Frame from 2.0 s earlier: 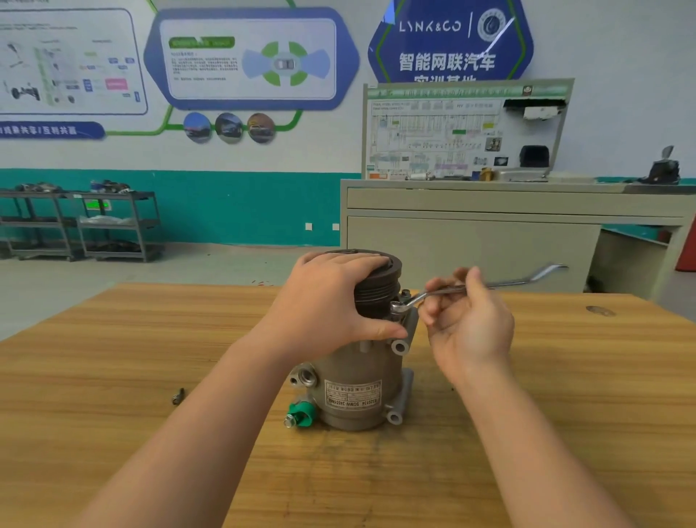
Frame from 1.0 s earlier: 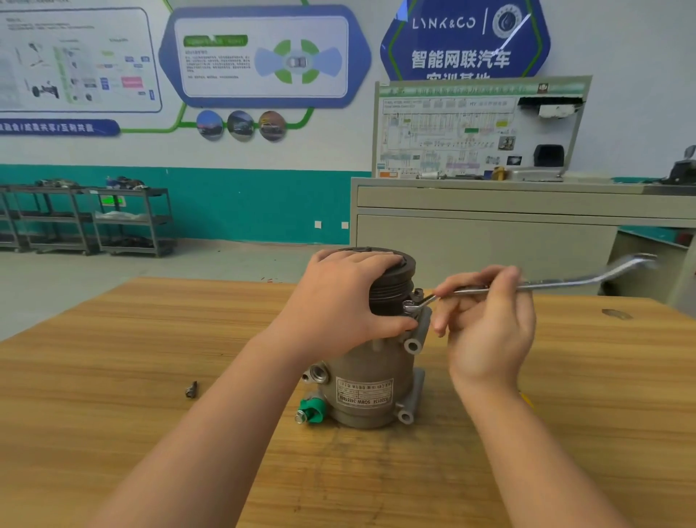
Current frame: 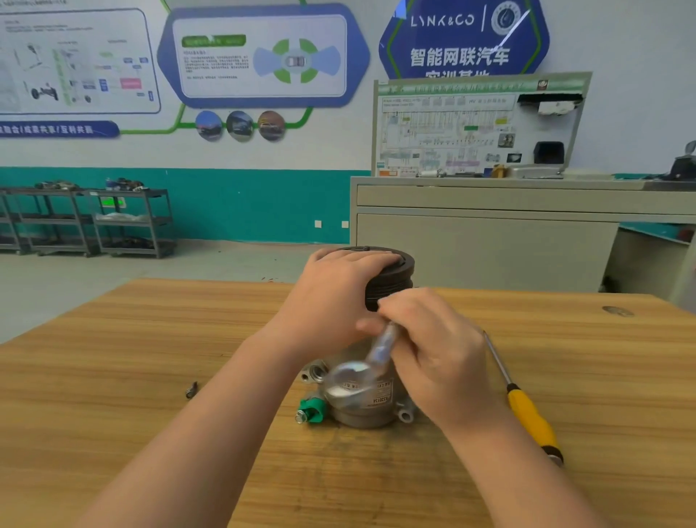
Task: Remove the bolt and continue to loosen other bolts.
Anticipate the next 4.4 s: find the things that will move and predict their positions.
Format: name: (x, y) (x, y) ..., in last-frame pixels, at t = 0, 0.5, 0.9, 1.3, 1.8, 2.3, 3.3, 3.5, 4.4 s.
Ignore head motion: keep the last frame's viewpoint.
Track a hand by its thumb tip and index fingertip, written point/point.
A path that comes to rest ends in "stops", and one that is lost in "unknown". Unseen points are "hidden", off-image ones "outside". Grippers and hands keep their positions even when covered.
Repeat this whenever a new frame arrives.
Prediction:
silver offset ring wrench: (383, 346) (477, 280) (493, 271) (504, 277) (494, 287) (507, 285) (516, 288) (471, 285) (528, 327)
left hand: (398, 303)/(403, 252) (416, 312)/(425, 251) (414, 309)/(419, 296) (414, 315)/(423, 309) (415, 312)/(416, 312) (413, 314)/(427, 260) (413, 313)/(428, 248) (413, 313)/(432, 251) (416, 311)/(431, 291)
right hand: (379, 310)/(379, 309) (474, 264)/(456, 270) (481, 254)/(459, 262) (507, 257)/(493, 260) (495, 269)/(484, 271) (504, 262)/(484, 269) (501, 265)/(467, 279) (467, 270)/(459, 272) (472, 282)/(456, 285)

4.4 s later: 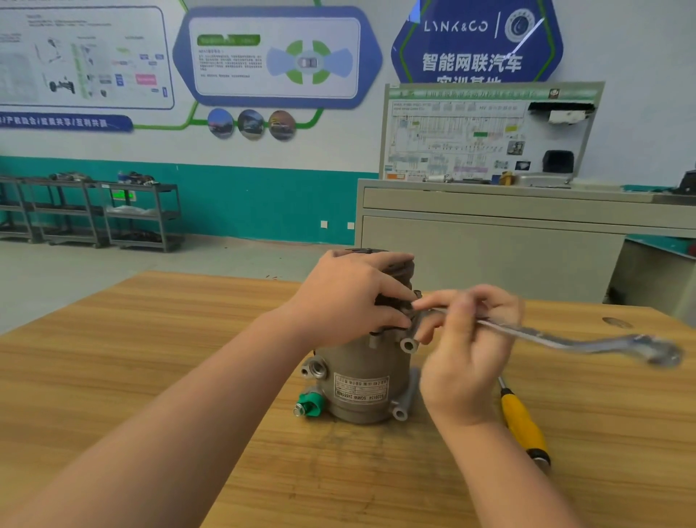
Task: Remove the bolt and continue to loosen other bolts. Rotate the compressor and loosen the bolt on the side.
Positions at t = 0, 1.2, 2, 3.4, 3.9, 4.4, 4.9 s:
metal AC compressor with pulley: (362, 345) (362, 345) (362, 345) (352, 333) stops
silver offset ring wrench: (517, 331) (488, 293) (485, 299) (479, 318) (453, 325) (500, 306) (497, 280)
left hand: (413, 312)/(430, 294) (227, 326)/(209, 336) (222, 362)/(199, 361) (362, 343)/(314, 277) (370, 340)/(318, 280) stops
right hand: (466, 286)/(451, 288) (470, 270)/(468, 266) (466, 280)/(470, 279) (425, 288)/(436, 280) (402, 297)/(408, 281) (484, 283)/(474, 283) (476, 263)/(469, 269)

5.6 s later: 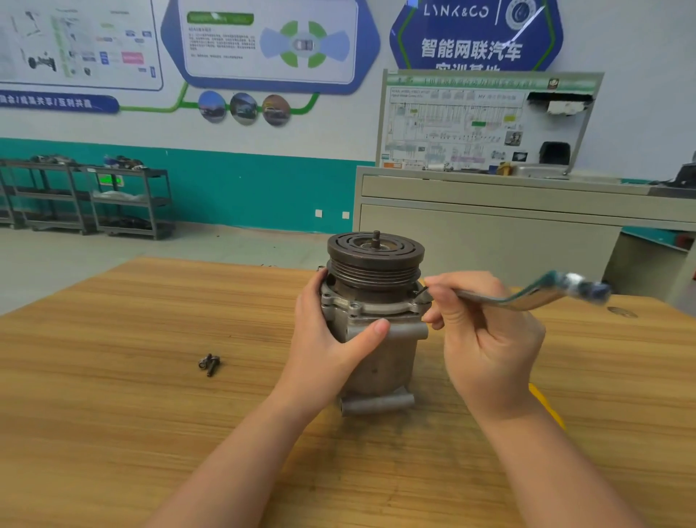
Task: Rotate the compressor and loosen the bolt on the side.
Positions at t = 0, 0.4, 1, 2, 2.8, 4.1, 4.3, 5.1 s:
silver offset ring wrench: (495, 302) (442, 334) (519, 267) (514, 268) (527, 332) (527, 297) (489, 281) (436, 340)
right hand: (446, 281)/(437, 276) (410, 296)/(407, 293) (513, 251)/(494, 261) (505, 257)/(491, 256) (463, 288)/(439, 295) (511, 273)/(496, 279) (486, 264)/(472, 268) (411, 298)/(410, 298)

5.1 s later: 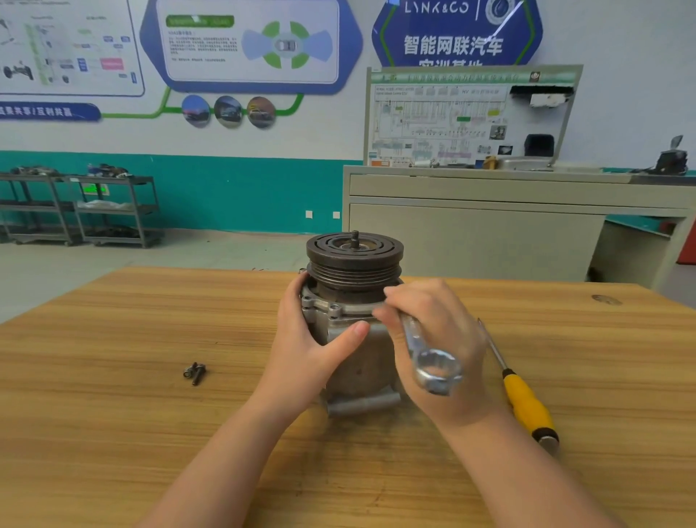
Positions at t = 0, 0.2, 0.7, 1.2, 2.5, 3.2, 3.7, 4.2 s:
silver offset ring wrench: (414, 337) (519, 305) (485, 267) (419, 337) (511, 296) (451, 268) (513, 301) (519, 274)
left hand: (374, 332)/(320, 265) (368, 329)/(317, 265) (366, 327)/(315, 267) (371, 332)/(318, 269) (370, 328)/(315, 265) (370, 332)/(320, 266) (385, 344)/(320, 270) (390, 342)/(314, 269)
right hand: (387, 297)/(389, 297) (492, 275)/(460, 281) (476, 251)/(460, 260) (394, 295)/(388, 301) (425, 248)/(449, 298) (415, 258)/(433, 271) (446, 258)/(466, 298) (447, 257)/(479, 280)

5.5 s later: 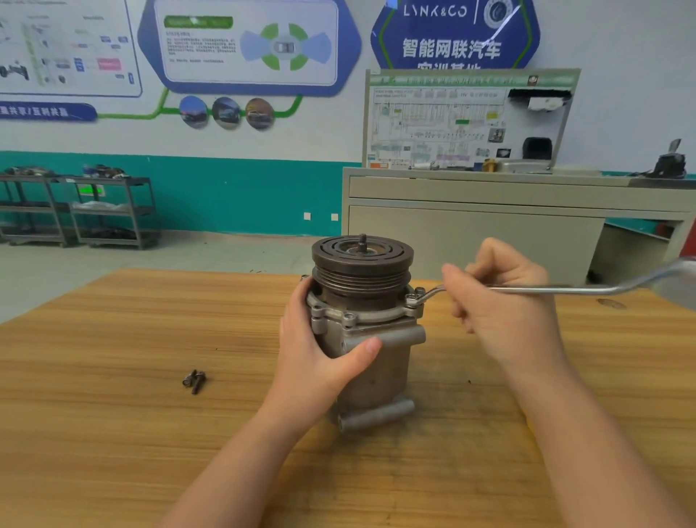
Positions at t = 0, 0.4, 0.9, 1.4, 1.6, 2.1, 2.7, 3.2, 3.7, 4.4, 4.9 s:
silver offset ring wrench: (538, 290) (502, 281) (533, 296) (539, 291) (508, 285) (541, 284) (532, 283) (528, 283) (490, 359) (530, 285) (534, 335)
right hand: (438, 265)/(471, 293) (457, 253)/(488, 279) (448, 263)/(473, 298) (432, 275)/(475, 294) (449, 274)/(481, 286) (446, 257)/(481, 292) (441, 272)/(487, 281) (451, 259)/(490, 290) (415, 292)/(454, 320) (453, 260)/(490, 294) (430, 279)/(468, 309)

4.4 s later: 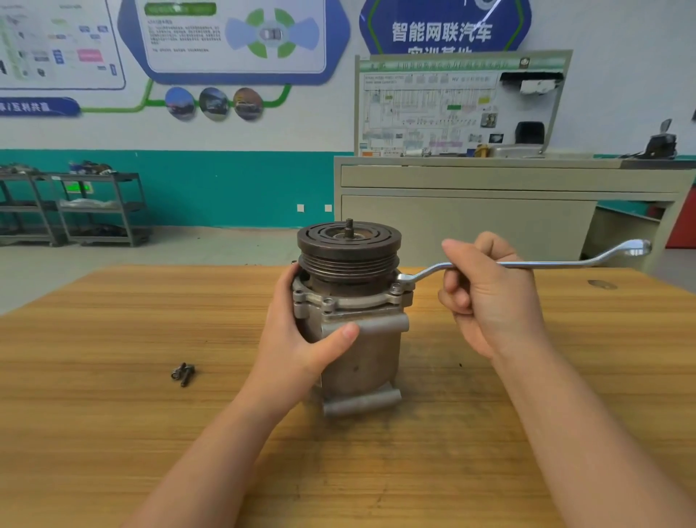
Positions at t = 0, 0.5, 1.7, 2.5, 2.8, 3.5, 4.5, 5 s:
silver offset ring wrench: (517, 265) (520, 313) (527, 283) (519, 276) (495, 289) (478, 249) (490, 257) (525, 271)
right hand: (440, 242)/(476, 274) (415, 261)/(453, 289) (429, 248)/(461, 287) (440, 242)/(465, 284) (410, 246)/(448, 288) (420, 251)/(454, 259) (407, 245)/(441, 272) (423, 258)/(455, 273)

